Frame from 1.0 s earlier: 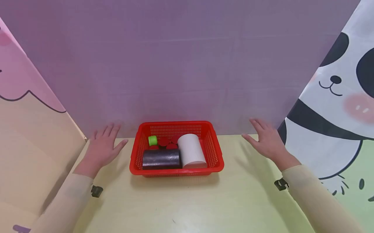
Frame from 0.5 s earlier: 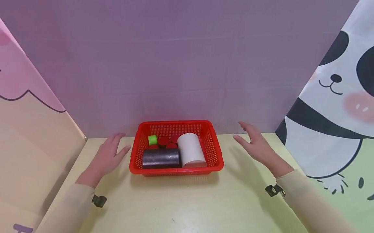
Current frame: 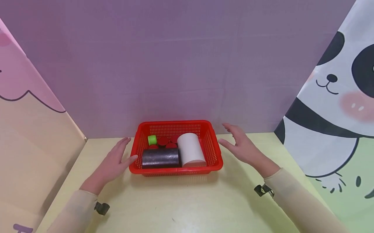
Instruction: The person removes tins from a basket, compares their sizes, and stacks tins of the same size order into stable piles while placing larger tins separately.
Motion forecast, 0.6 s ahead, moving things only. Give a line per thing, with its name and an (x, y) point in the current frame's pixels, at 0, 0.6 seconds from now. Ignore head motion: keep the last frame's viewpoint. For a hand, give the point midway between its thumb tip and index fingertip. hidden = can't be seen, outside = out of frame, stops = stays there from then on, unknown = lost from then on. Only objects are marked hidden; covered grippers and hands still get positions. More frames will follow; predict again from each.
left hand: (144, 146) (151, 151)
right hand: (227, 132) (213, 134)

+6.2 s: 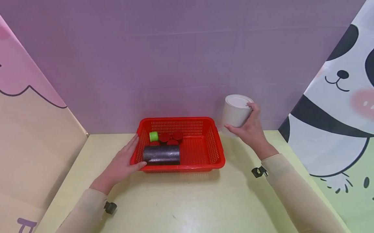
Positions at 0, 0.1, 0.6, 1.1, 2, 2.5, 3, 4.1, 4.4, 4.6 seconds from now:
large white tin: (236, 115) (236, 115) (235, 122) (233, 126) stops
right hand: (241, 115) (242, 115) (241, 121) (238, 125) (239, 128) (239, 127) (244, 125) (216, 128) (206, 132) (201, 135)

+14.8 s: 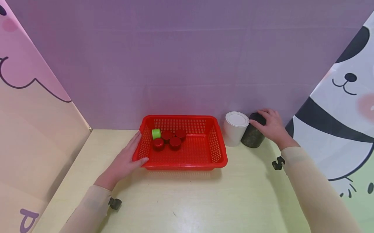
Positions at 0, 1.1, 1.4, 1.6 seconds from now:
right hand: (258, 117) (228, 122) (213, 127) (205, 130)

